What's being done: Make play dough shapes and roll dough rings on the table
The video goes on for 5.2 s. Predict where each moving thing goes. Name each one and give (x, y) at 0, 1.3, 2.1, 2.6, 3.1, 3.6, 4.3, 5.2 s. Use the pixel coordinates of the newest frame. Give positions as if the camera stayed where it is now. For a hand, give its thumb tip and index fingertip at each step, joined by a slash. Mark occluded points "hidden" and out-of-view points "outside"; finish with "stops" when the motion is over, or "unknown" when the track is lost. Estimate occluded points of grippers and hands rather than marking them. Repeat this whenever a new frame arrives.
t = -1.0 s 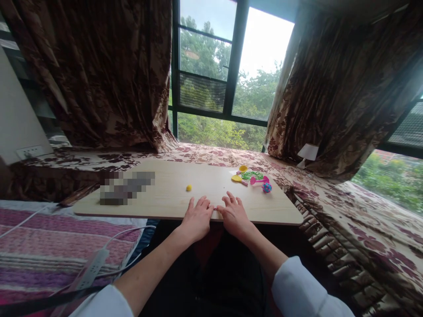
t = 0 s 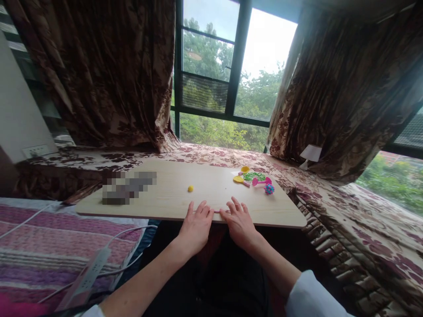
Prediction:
thin pink play dough rope: (217, 212) (213, 209) (204, 208) (204, 210) (205, 210) (204, 209) stops
left hand: (206, 223)/(216, 210) (196, 218)/(208, 207) (192, 217)/(203, 209) (190, 221)/(203, 208) (189, 224)/(202, 209) (186, 227)/(201, 212) stops
right hand: (229, 218)/(221, 209) (230, 218)/(222, 211) (213, 214)/(206, 210) (212, 216)/(206, 209) (215, 219)/(208, 209) (215, 219)/(208, 210) (209, 219)/(203, 212) (212, 218)/(205, 211)

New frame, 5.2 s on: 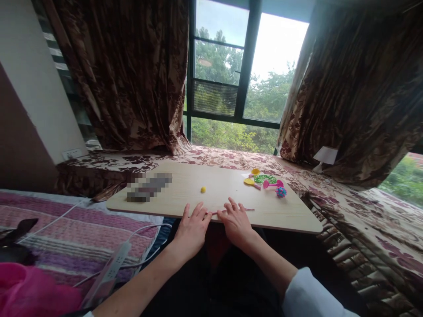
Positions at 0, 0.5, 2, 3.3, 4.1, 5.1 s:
left hand: (202, 225)/(213, 214) (202, 224)/(212, 211) (206, 221)/(212, 211) (206, 220)/(211, 210) (198, 217)/(206, 207) (210, 211)/(210, 214)

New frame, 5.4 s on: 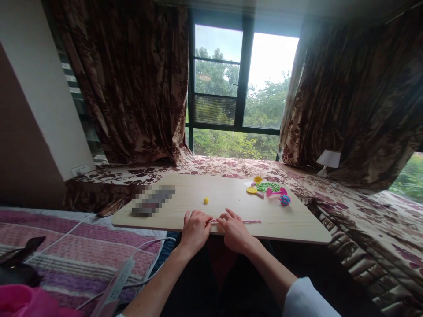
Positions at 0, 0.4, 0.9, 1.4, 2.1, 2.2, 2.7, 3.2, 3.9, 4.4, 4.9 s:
thin pink play dough rope: (219, 222) (219, 222) (221, 224) (219, 224) (218, 231) (217, 227) (216, 229) (217, 231) (217, 224) stops
left hand: (211, 222)/(214, 220) (213, 222)/(216, 224) (213, 229)/(217, 226) (210, 232)/(216, 220) (205, 236)/(212, 230) (202, 236)/(209, 228) (199, 235)/(207, 225) (201, 233)/(208, 225) (208, 222)/(209, 224) (212, 229)/(215, 223) (211, 234)/(216, 224)
right hand: (227, 234)/(216, 223) (229, 231)/(216, 224) (226, 233)/(216, 229) (228, 231)/(216, 228) (219, 234)/(212, 228) (219, 234)/(213, 229) (220, 237)/(213, 228) (220, 238)/(213, 229) (231, 230)/(221, 226) (228, 232)/(221, 228) (226, 231)/(220, 226)

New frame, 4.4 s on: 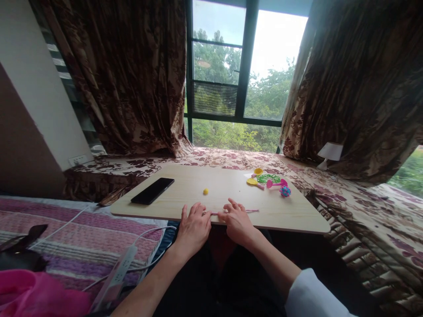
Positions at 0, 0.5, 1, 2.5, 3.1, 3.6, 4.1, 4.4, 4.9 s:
thin pink play dough rope: (217, 214) (217, 211) (217, 210) (217, 210) (218, 207) (218, 208) (221, 204) (220, 203) (223, 208)
left hand: (211, 217)/(215, 212) (210, 223)/(216, 213) (207, 223)/(215, 212) (211, 220)/(217, 213) (206, 209)/(209, 208) (200, 207)/(205, 204) (219, 213)/(222, 207) (206, 208)/(210, 206) (203, 205)/(207, 207)
right hand: (228, 221)/(220, 217) (225, 220)/(219, 215) (226, 217)/(219, 210) (221, 217)/(216, 215) (235, 210)/(229, 208) (237, 210)/(226, 206) (231, 209)/(226, 206) (245, 201)/(239, 199) (247, 207)/(246, 210)

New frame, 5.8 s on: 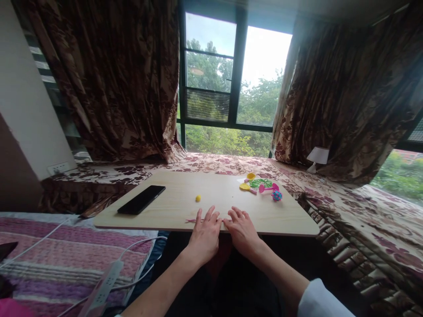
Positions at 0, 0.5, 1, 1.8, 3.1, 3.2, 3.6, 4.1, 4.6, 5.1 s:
thin pink play dough rope: (222, 220) (223, 216) (223, 215) (223, 216) (229, 218) (229, 215) stops
left hand: (218, 230)/(225, 218) (217, 228)/(226, 218) (217, 227)/(225, 216) (216, 226)/(224, 216) (228, 229)/(235, 217) (227, 228)/(235, 216) (225, 229)/(234, 217) (225, 231)/(231, 215) (225, 228)/(232, 216) (226, 226)/(231, 217)
right hand: (230, 224)/(224, 219) (232, 224)/(225, 218) (231, 221)/(226, 219) (232, 219)/(226, 216) (238, 222)/(235, 217) (238, 221)/(234, 217) (241, 223)/(234, 218) (238, 223)/(232, 217) (238, 225)/(232, 217) (238, 220)/(233, 217)

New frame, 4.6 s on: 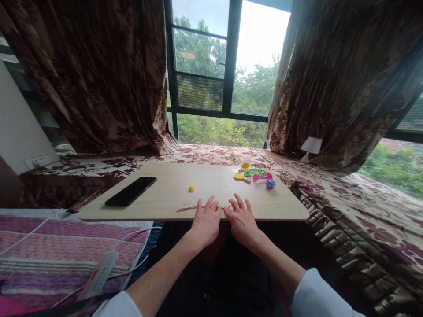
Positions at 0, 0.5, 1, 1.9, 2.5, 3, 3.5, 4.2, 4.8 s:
thin pink play dough rope: (220, 208) (220, 205) (220, 206) (207, 202) (208, 211) (193, 217) (190, 217) (199, 214) (201, 219)
left hand: (216, 219)/(224, 207) (217, 217)/(223, 208) (219, 205)/(219, 209) (181, 202)/(181, 204) (181, 198)/(180, 194) (162, 185)/(164, 181) (171, 210)/(172, 203) (179, 224)/(183, 221) (177, 208)/(177, 205)
right hand: (230, 216)/(224, 208) (229, 211)/(224, 209) (239, 205)/(237, 208) (235, 202)/(235, 205) (231, 199)/(228, 198) (222, 197)/(221, 196) (222, 199)/(221, 194) (226, 200)/(225, 196) (219, 201)/(216, 195)

